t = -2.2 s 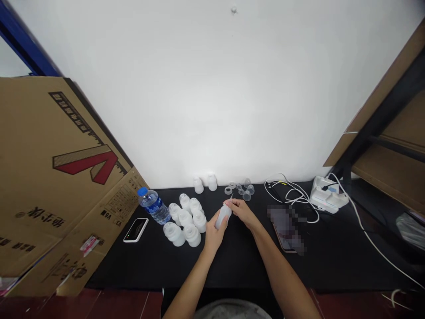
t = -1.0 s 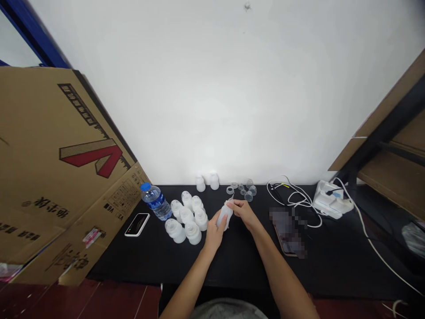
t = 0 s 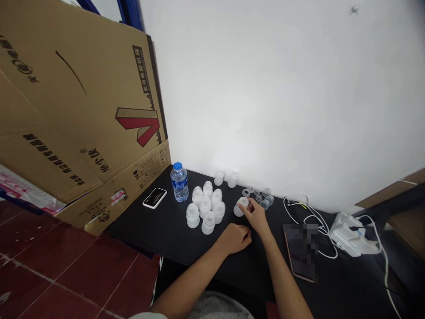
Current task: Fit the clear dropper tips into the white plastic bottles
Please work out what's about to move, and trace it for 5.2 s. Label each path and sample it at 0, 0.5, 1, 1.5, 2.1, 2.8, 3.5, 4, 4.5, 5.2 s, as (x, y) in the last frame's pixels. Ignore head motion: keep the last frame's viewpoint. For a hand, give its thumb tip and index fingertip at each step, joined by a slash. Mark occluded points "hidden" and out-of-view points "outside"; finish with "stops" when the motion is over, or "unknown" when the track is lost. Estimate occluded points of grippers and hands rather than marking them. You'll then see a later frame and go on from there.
white plastic bottle: (240, 207) (239, 209) (241, 210) (242, 213) (242, 216) (244, 218) (244, 219) (247, 216) (238, 204) (230, 202)
clear dome cap: (264, 204) (264, 204) (270, 210) (255, 207) (244, 197) (260, 201) (254, 208) (255, 206) (240, 198) (233, 196)
left hand: (249, 235)/(247, 240) (248, 233)/(249, 236) (248, 223)/(245, 206) (246, 217)/(240, 206) (244, 218)/(238, 206) (246, 219)/(243, 207) (246, 220)/(245, 209) (247, 221)/(245, 207) (253, 239)/(250, 244) (253, 239)/(249, 243)
right hand: (238, 204)/(242, 202) (236, 208)/(241, 210) (267, 203)/(270, 202) (255, 205)/(257, 205) (246, 206)/(244, 191) (263, 201)/(262, 198) (256, 205)/(258, 211) (247, 212)/(244, 207) (231, 206)/(237, 203) (259, 196)/(256, 195)

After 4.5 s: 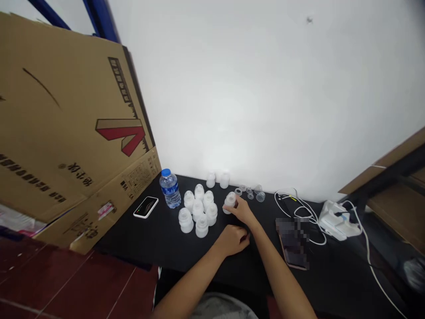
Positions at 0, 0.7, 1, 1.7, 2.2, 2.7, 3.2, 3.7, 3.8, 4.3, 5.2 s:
clear dome cap: (231, 198) (222, 196) stops
clear screw ring: (238, 191) (238, 191) (238, 191) (241, 200) (241, 201) (239, 219) (237, 215) stops
clear dropper tip: (250, 195) (248, 193) (243, 195) (240, 205) (243, 211) (247, 218) (248, 214) (239, 215) stops
left hand: (247, 237)/(244, 242) (247, 236)/(243, 241) (247, 236)/(243, 241) (240, 223)/(241, 229) (238, 220)/(240, 218) (238, 216)/(236, 216) (236, 213)/(234, 212) (236, 213)/(234, 209) (237, 213)/(235, 210) (239, 217)/(238, 212) (239, 217)/(238, 211)
right hand: (224, 207)/(229, 204) (251, 194)/(248, 194) (243, 194)/(240, 190) (243, 205)/(239, 204) (240, 208)/(240, 207) (246, 220)/(242, 212) (249, 213)/(248, 210) (239, 215)/(241, 214) (240, 213)/(242, 213) (239, 215)/(237, 213) (238, 213)/(238, 212)

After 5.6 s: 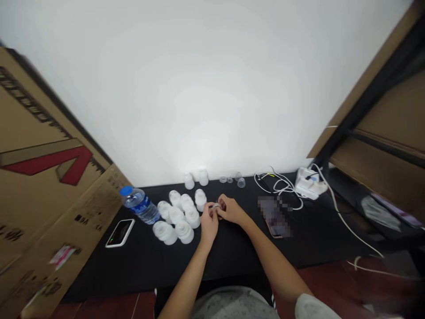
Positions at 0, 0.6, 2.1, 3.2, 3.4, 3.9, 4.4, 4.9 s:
white plastic bottle: (203, 177) (203, 177) (203, 177) (237, 197) (245, 197) (237, 230) (228, 225) (221, 209)
right hand: (219, 209)/(219, 206) (221, 208)/(222, 206) (208, 182)/(206, 173) (244, 200)/(247, 201) (254, 196)/(254, 198) (225, 222)/(224, 213) (214, 225)/(221, 202) (213, 220)/(219, 191)

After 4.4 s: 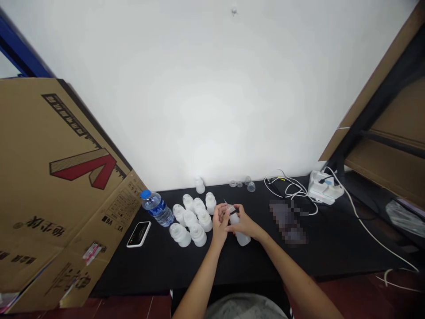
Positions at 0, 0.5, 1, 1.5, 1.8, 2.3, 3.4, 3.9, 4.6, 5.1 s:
white plastic bottle: (240, 229) (232, 213) (233, 215) (239, 219) (238, 213) (238, 207) (241, 207) stops
clear dropper tip: (227, 206) (221, 213) (221, 214) (225, 211) (223, 212) (225, 213) (226, 214) (227, 214) stops
left hand: (228, 210)/(226, 205) (229, 211)/(222, 203) (231, 211)/(228, 211) (233, 213)/(230, 209) (230, 211)/(226, 210) (233, 212)/(229, 206) (235, 214)/(230, 208) (235, 213)/(231, 209) (235, 213)/(235, 211) (237, 215)/(237, 212)
right hand: (226, 228)/(231, 206) (224, 224)/(229, 195) (225, 227)/(226, 200) (232, 211)/(232, 201) (235, 222)/(236, 205) (245, 198)/(240, 200) (247, 196)/(245, 204) (246, 198)/(242, 199) (246, 199)/(244, 199) (247, 197)/(246, 200)

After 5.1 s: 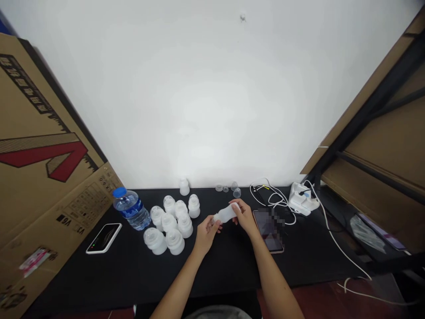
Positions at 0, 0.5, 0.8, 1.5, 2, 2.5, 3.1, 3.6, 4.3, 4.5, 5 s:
white plastic bottle: (226, 214) (228, 214) (227, 219) (215, 218) (215, 219) (217, 219) (216, 220) (216, 215) (201, 219) (195, 220) (196, 218)
clear dome cap: (237, 192) (237, 192) (237, 192) (237, 192) (235, 200) (228, 206) (225, 208) (223, 203) (203, 214) (197, 214) (197, 212)
clear screw ring: (217, 218) (219, 219) (219, 224) (222, 207) (222, 208) (223, 211) (222, 213) (220, 206) hidden hidden hidden
clear dropper tip: (213, 221) (215, 222) (218, 216) (225, 201) (225, 203) (227, 207) hidden hidden hidden hidden hidden
left hand: (220, 221)/(221, 218) (222, 223)/(221, 216) (223, 225)/(221, 219) (219, 224)/(218, 214) (219, 222)/(215, 213) (220, 223)/(217, 214) (219, 223)/(216, 216) (216, 220)/(214, 212) (229, 238)/(233, 224) (228, 237)/(234, 228) (229, 237)/(230, 234)
right hand: (232, 203)/(231, 206) (233, 202)/(231, 209) (232, 203)/(235, 214) (223, 212)/(225, 219) (230, 196)/(233, 196) (233, 200)/(231, 198) (229, 201)/(233, 208) (222, 210)/(220, 207) (201, 224)/(205, 217) (196, 226)/(200, 217) (201, 230)/(198, 207)

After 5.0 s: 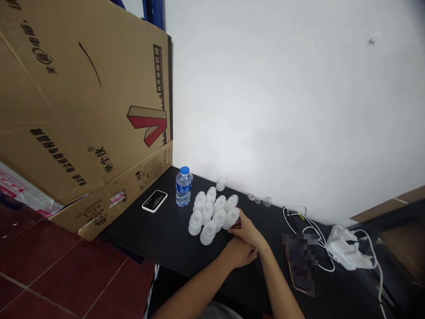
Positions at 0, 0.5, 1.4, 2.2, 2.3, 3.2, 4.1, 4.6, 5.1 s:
clear screw ring: (251, 196) (251, 196) (253, 214) (250, 230) (250, 231) (246, 221) (245, 224) (247, 224) (250, 219)
clear dropper tip: (257, 200) (258, 199) (255, 209) (247, 218) (247, 219) (249, 221) (248, 223) (248, 221) (252, 218)
left hand: (255, 250)/(257, 247) (256, 249)/(252, 254) (252, 236)/(251, 243) (249, 234)/(252, 232) (250, 235)/(252, 233) (245, 224)/(244, 218) (245, 226)/(250, 220) (245, 230)/(250, 220) (253, 235)/(255, 233)
right hand: (231, 231)/(231, 208) (256, 201)/(256, 195) (252, 218)/(253, 215) (253, 216)/(252, 214) (247, 215)/(247, 214) (247, 221)/(250, 221) (246, 223)/(247, 223) (247, 224)/(247, 222) (251, 218)/(246, 213)

